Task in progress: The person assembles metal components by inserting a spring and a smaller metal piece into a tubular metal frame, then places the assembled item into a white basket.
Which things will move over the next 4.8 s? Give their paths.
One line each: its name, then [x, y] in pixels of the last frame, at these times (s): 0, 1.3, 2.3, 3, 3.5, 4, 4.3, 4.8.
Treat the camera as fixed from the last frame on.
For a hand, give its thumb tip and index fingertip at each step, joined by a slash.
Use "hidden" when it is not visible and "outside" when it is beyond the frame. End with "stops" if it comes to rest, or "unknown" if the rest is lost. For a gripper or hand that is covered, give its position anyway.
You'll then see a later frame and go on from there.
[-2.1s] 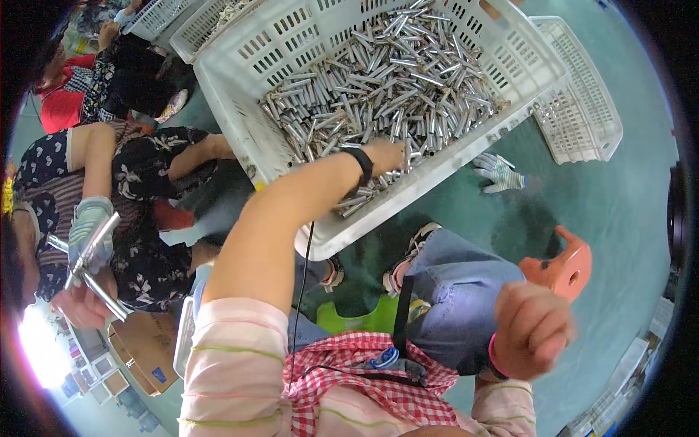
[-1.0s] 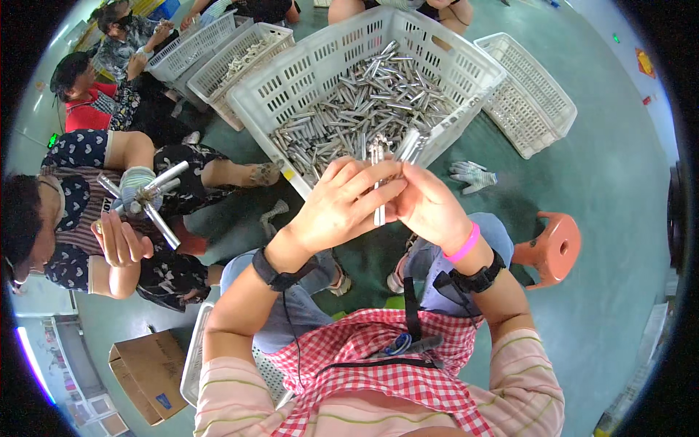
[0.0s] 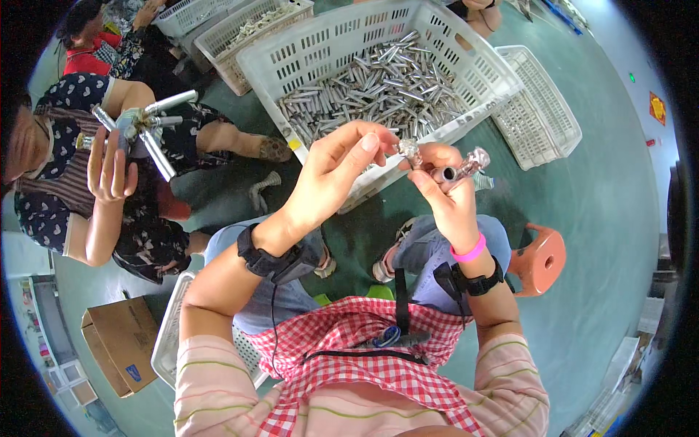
silver metal tube: [411, 154] [412, 163] [408, 163] [410, 163] [400, 172] [397, 186] [397, 184] [402, 182]
bunch of foil-tipped metal tubes: [461, 170] [445, 201] [443, 202] [443, 201] [429, 202] [446, 200] [449, 180] [457, 180]
left hand: [384, 147]/[390, 134] [382, 163]/[385, 150] [375, 166]/[377, 155] [378, 174]/[386, 158] [373, 171]/[382, 162] [382, 168]/[385, 156] [383, 164]/[389, 155] [389, 160]/[411, 156]
right hand: [414, 173]/[418, 152] [426, 172]/[425, 147] [425, 170]/[421, 148] [426, 172]/[422, 148] [421, 180]/[406, 157] [408, 193]/[395, 173] [404, 192]/[386, 172] [409, 190]/[394, 169]

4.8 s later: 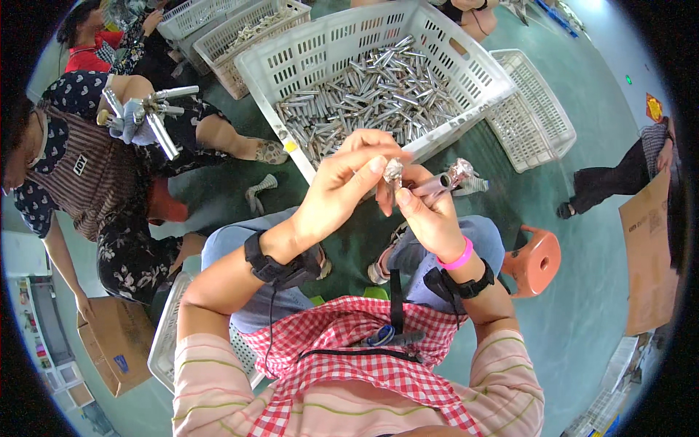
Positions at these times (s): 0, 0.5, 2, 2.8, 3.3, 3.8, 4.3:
silver metal tube: [393, 182] [398, 177] [391, 175] [389, 181] [382, 204] [371, 190] [387, 190]
bunch of foil-tipped metal tubes: [447, 180] [441, 169] [441, 179] [440, 162] [432, 169] [453, 163] [437, 174]
left hand: [380, 161]/[402, 157] [364, 138]/[386, 131] [397, 165]/[410, 151] [388, 165]/[400, 154] [392, 183]/[404, 175] [382, 165]/[391, 163] [390, 182]/[399, 168]
right hand: [400, 190]/[385, 170] [417, 181]/[391, 175] [399, 184]/[384, 167] [430, 153]/[396, 156] [417, 161]/[387, 153] [431, 153]/[406, 131] [433, 149]/[405, 141]

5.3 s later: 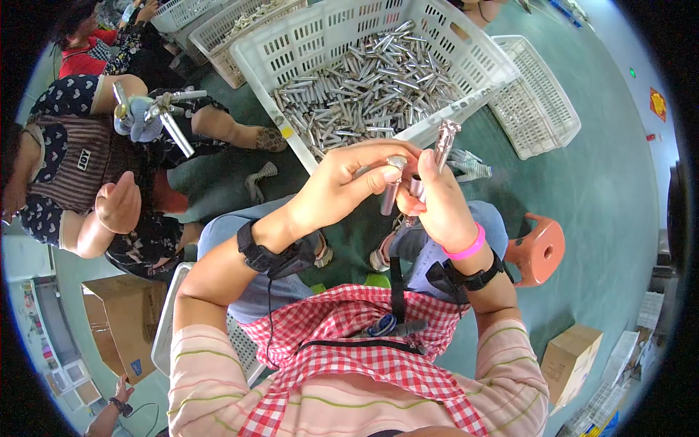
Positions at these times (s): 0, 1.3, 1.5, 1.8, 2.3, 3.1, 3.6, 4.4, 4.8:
silver metal tube: [392, 185] [414, 172] [416, 171] [408, 171] [395, 164] [394, 163] [394, 161] [389, 174] [392, 173]
bunch of foil-tipped metal tubes: [430, 173] [439, 177] [443, 179] [430, 182] [428, 182] [418, 185] [419, 183] [419, 191] [420, 190]
left hand: [397, 167]/[412, 154] [408, 200]/[397, 110] [409, 188]/[413, 141] [405, 174]/[413, 150] [394, 165]/[404, 149] [394, 163]/[396, 146] [393, 162]/[392, 121] [393, 154]/[407, 157] [397, 160]/[406, 157]
right hand: [427, 147]/[389, 170] [437, 154]/[386, 146] [427, 159]/[390, 144] [423, 157]/[384, 153] [429, 146]/[395, 177] [412, 157]/[388, 178] [411, 154]/[372, 166] [399, 174]/[388, 199] [405, 173]/[381, 198]

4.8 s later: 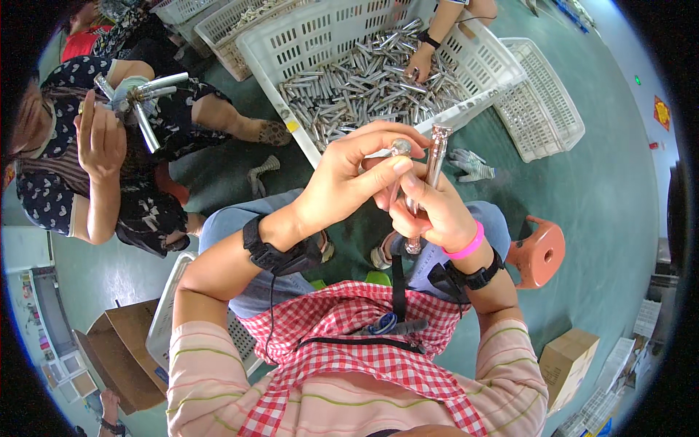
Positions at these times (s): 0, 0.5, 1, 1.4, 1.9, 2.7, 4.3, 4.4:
silver metal tube: [399, 169] [393, 149] [396, 171] [400, 156] [398, 155] [391, 181] [390, 164] [390, 163]
left hand: [404, 157]/[413, 154] [407, 160]/[404, 140] [368, 116]/[410, 117] [400, 159]/[411, 138] [402, 158]/[416, 148] [382, 131]/[412, 145] [387, 142]/[406, 140] [387, 143]/[406, 140]
right hand: [412, 170]/[387, 195] [390, 178]/[376, 173] [405, 178]/[368, 182] [388, 177]/[380, 168] [388, 181]/[380, 177] [392, 182]/[366, 189] [399, 168]/[380, 185] [399, 168]/[381, 186]

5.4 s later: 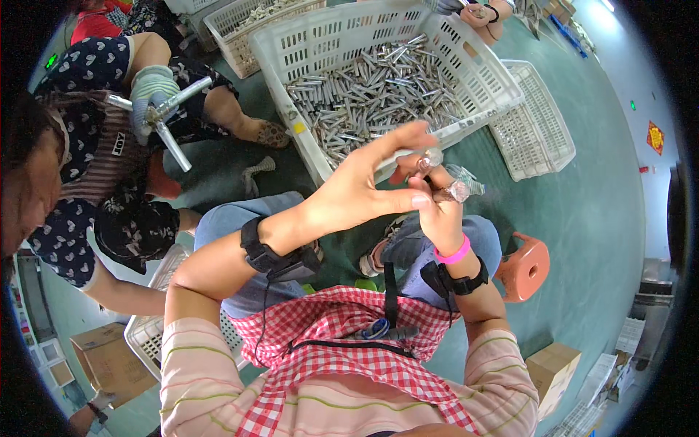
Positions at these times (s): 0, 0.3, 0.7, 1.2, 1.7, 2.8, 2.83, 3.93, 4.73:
silver metal tube: [426, 165] [421, 166] [420, 177] [413, 174] [414, 181] [406, 174] [408, 174] [393, 180] [388, 177]
bunch of foil-tipped metal tubes: [448, 194] [442, 196] [440, 204] [433, 200] [437, 193] [434, 190] [436, 188] [434, 193] [428, 208]
left hand: [423, 198]/[430, 141] [416, 189]/[415, 133] [410, 188]/[414, 161] [410, 185]/[407, 161] [413, 169]/[426, 155] [404, 173]/[411, 149] [403, 174]/[411, 145] [417, 189]/[411, 192] [409, 183]/[422, 176]
right hand: [406, 178]/[405, 165] [402, 175]/[404, 154] [400, 182]/[398, 161] [397, 194]/[377, 184] [422, 192]/[386, 198] [410, 182]/[378, 165] [412, 182]/[378, 168] [398, 193]/[379, 179] [389, 191]/[384, 173]

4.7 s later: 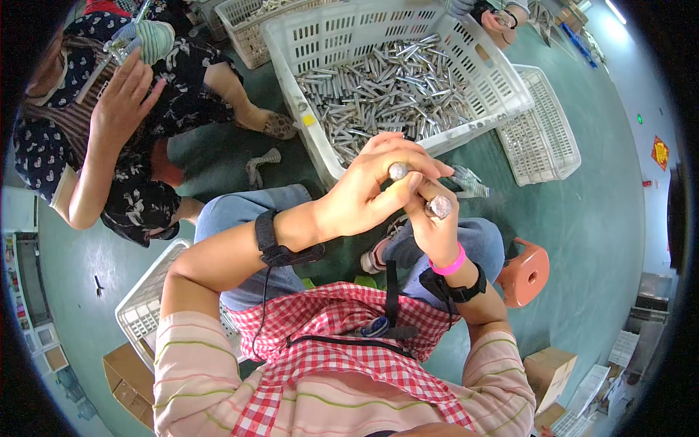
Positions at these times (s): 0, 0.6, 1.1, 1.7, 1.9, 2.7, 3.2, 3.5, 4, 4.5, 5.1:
silver metal tube: [399, 174] [423, 184] [388, 185] [398, 191] [413, 184] [188, 279] hidden hidden hidden hidden hidden
bunch of foil-tipped metal tubes: [437, 208] [455, 193] [419, 196] [440, 206] [443, 194] [423, 180] [397, 190] [419, 184] [439, 181] [434, 186] [434, 195]
left hand: [421, 181]/[433, 175] [377, 119]/[452, 152] [400, 125]/[405, 85] [376, 101]/[427, 132] [379, 90]/[437, 141] [182, 285]/[190, 286] [188, 279]/[191, 285] [286, 256]/[282, 205] [411, 189]/[405, 167] [403, 191]/[403, 154] [394, 182]/[399, 167]
right hand: [399, 188]/[394, 170] [427, 194]/[391, 188] [393, 198]/[385, 181] [401, 201]/[378, 191] [419, 193]/[384, 186] [409, 175]/[402, 141] [386, 175]/[369, 153] [413, 163]/[391, 154] [431, 171]/[410, 164] [414, 189]/[400, 174] [412, 184]/[419, 166]

